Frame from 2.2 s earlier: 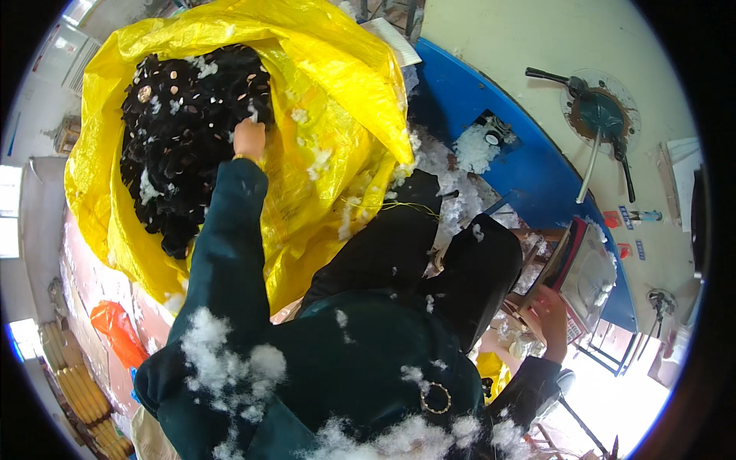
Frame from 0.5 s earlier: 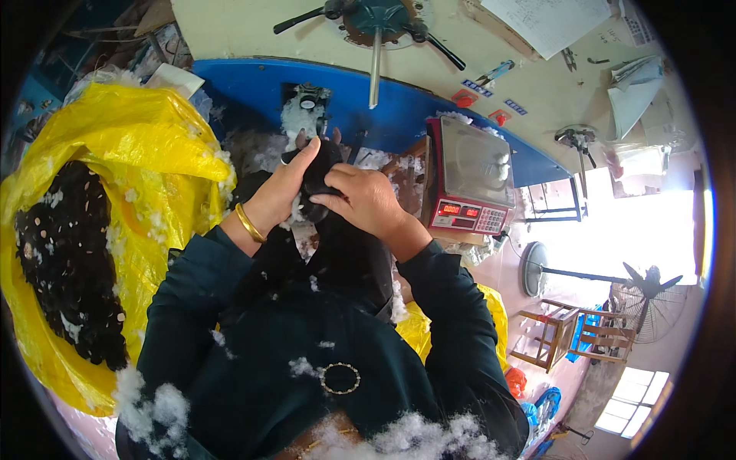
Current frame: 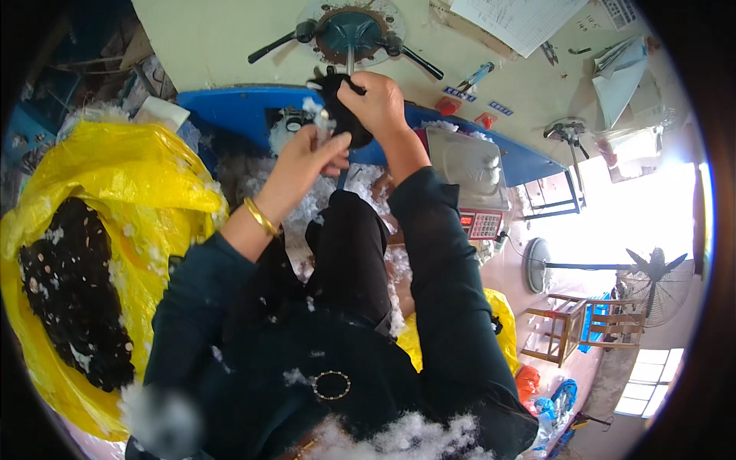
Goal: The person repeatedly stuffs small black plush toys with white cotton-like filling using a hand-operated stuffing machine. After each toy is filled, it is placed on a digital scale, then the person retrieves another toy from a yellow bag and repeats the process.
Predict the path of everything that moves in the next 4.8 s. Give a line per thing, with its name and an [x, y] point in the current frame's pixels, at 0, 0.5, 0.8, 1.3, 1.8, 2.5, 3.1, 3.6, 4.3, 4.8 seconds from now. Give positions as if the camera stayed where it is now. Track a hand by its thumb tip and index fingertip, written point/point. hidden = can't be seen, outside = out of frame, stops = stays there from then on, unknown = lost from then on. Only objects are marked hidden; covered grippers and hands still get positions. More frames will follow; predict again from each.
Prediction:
small black plush toy: [343, 109] [337, 123] [331, 98] [318, 113] [331, 137] [334, 106] [330, 132] [357, 156] [366, 145] [323, 138]
left hand: [345, 137]/[339, 138] [343, 164]/[325, 147] [307, 102]/[322, 112] [332, 136]/[332, 142] [309, 129]/[329, 133] [325, 132]/[333, 124] [315, 142]/[319, 123] [331, 141]/[332, 135] [357, 138]/[344, 127] [312, 122]/[311, 119]
right hand: [341, 84]/[356, 90] [341, 94]/[353, 101] [337, 61]/[347, 71] [338, 94]/[353, 106] [342, 100]/[357, 112] [345, 87]/[357, 96] [343, 105]/[358, 117] [359, 127]/[367, 125] [358, 151]/[357, 101] [312, 146]/[362, 95]

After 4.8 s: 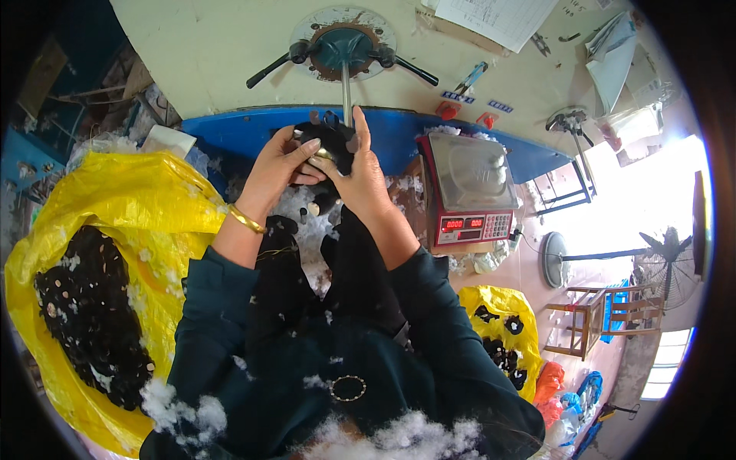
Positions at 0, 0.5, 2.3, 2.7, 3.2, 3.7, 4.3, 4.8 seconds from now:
small black plush toy: [328, 155] [371, 188] hidden hidden hidden hidden hidden hidden
small black plush toy: hidden hidden hidden [120, 309] [244, 278] [293, 218] [317, 231] [345, 117]
left hand: [316, 142]/[315, 138] [315, 185]/[316, 184] [133, 307]/[115, 306] [138, 320]/[131, 311] [220, 248]/[217, 237] [285, 209]/[283, 187] [298, 190]/[318, 195] [351, 160]/[338, 156]
right hand: [318, 164]/[362, 110] [372, 186]/[391, 144] [491, 276]/[489, 264] [443, 241]/[438, 226] [267, 283]/[254, 258] [296, 237]/[299, 218] [324, 243]/[339, 231] [342, 88]/[357, 93]

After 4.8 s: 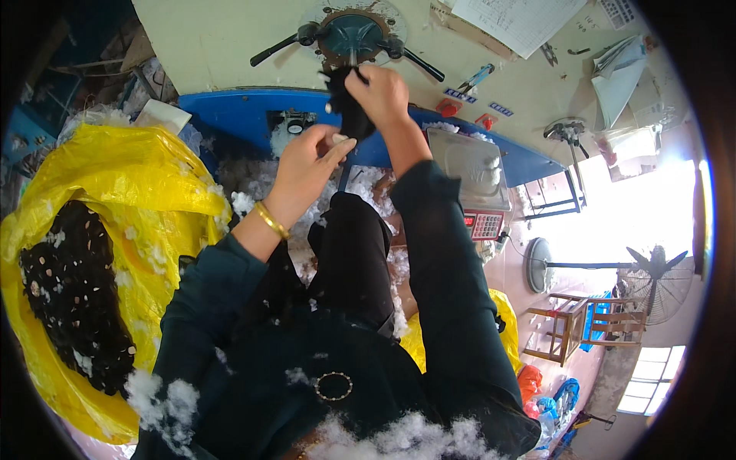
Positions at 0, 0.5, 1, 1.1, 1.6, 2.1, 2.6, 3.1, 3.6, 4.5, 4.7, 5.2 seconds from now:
small black plush toy: [348, 103] [339, 136] [333, 129] [327, 135] [330, 136] [349, 133] [338, 112] [358, 159] [366, 151] [327, 141] [333, 150] [333, 158]
left hand: [351, 147]/[338, 142] [336, 164]/[328, 161] [357, 165]/[346, 164] [349, 167]/[338, 167] [296, 132]/[330, 128] [347, 153]/[348, 144] [339, 130]/[339, 110] [325, 139]/[337, 133] [349, 149]/[342, 142] [317, 124]/[315, 118] [326, 122]/[320, 128] [324, 142]/[319, 139]
right hand: [348, 74]/[362, 81] [348, 107]/[361, 118] [344, 94]/[356, 102] [342, 104]/[356, 113] [344, 103]/[359, 110] [355, 103]/[363, 115] [349, 81]/[363, 94] [358, 120]/[374, 132] [353, 163]/[366, 116] [318, 144]/[368, 96] [332, 128]/[365, 96] [330, 145]/[358, 113]

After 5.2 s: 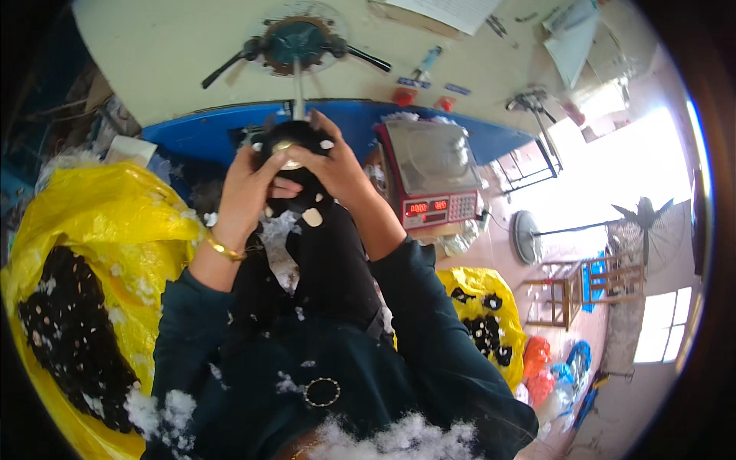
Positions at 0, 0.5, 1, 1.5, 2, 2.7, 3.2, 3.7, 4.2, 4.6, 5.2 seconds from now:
small black plush toy: [294, 164] [429, 166] [428, 166] [309, 249] hidden hidden hidden hidden hidden hidden hidden
small black plush toy: hidden hidden hidden hidden hidden [98, 302] [202, 249] [251, 236] [269, 232] [296, 177] [302, 156]
left hand: [280, 150]/[278, 148] [260, 212]/[267, 214] [248, 231]/[255, 233] [278, 225]/[283, 221] [119, 293]/[103, 291] [110, 299]/[101, 311] [184, 259]/[185, 243] [224, 208]/[247, 200] [256, 202]/[266, 183] [262, 151]/[284, 155] [316, 176]/[293, 167]
right hand: [288, 152]/[313, 117] [431, 150]/[442, 159] [436, 143]/[447, 155] [322, 270]/[286, 207] [444, 279]/[445, 261] [377, 230]/[364, 213] [236, 270]/[225, 247] [278, 231]/[258, 221] [272, 235]/[281, 229] [291, 165]/[315, 166] [290, 120]/[306, 123]

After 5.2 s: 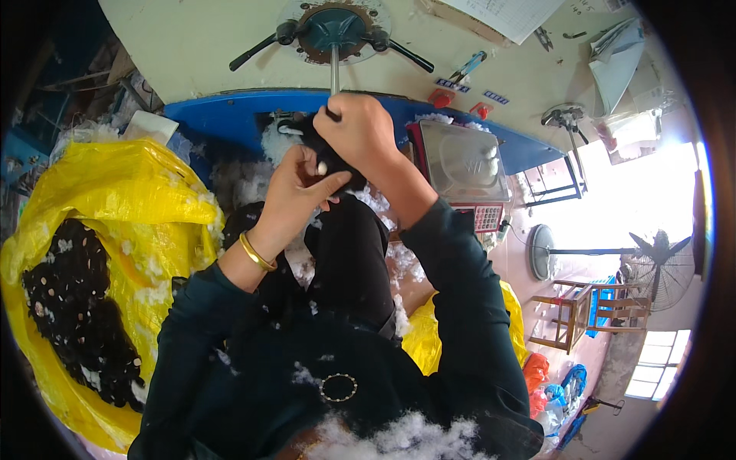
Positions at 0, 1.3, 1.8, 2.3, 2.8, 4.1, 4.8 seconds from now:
small black plush toy: [330, 152] [310, 109] [317, 104] [327, 139] [328, 138] [363, 134] [338, 139]
left hand: [343, 176]/[320, 163] [325, 127]/[320, 122] [337, 107]/[343, 107] [298, 130]/[309, 130] [341, 167]/[323, 152] [353, 112]/[347, 122] [346, 154]/[330, 127]
right hand: [320, 113]/[336, 117] [323, 78]/[338, 85] [324, 68]/[343, 76] [333, 105]/[353, 117] [338, 103]/[350, 111] [350, 141]/[354, 101] [337, 156]/[341, 94]

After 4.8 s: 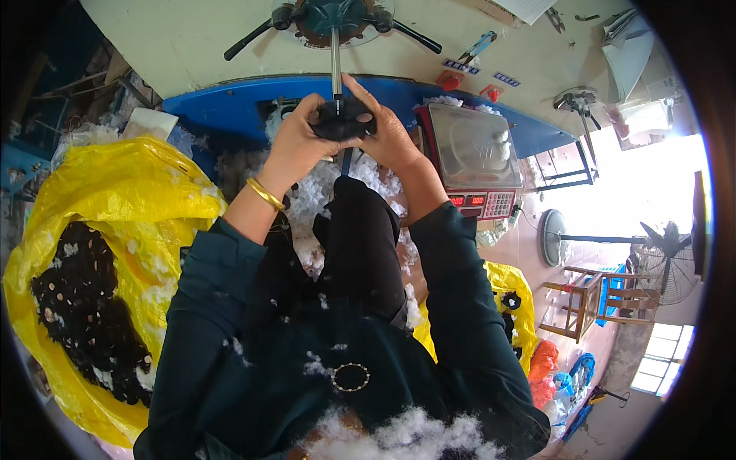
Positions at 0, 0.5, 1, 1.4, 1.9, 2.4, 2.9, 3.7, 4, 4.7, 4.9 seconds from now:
small black plush toy: [343, 123] [335, 128] [335, 129] [339, 122] [342, 149] [469, 158] [467, 156] [356, 114] [436, 163] hidden hidden
small black plush toy: hidden hidden hidden hidden hidden hidden hidden hidden hidden [115, 298] [141, 267]
left hand: [351, 139]/[334, 111] [340, 146]/[325, 108] [335, 139]/[325, 110] [332, 127]/[326, 103] [341, 143]/[331, 121] [278, 188]/[283, 190] [298, 213]/[301, 213] [352, 157]/[348, 149] [319, 224]/[310, 204] [128, 300]/[121, 302] [124, 274]/[120, 262]
right hand: [342, 140]/[344, 76] [333, 154]/[343, 87] [331, 153]/[349, 88] [336, 137]/[344, 89] [334, 159]/[350, 100] [476, 141]/[477, 151] [492, 145]/[489, 158] [348, 92]/[345, 101] [416, 168]/[414, 156] [424, 219]/[420, 196] [337, 226]/[323, 204]

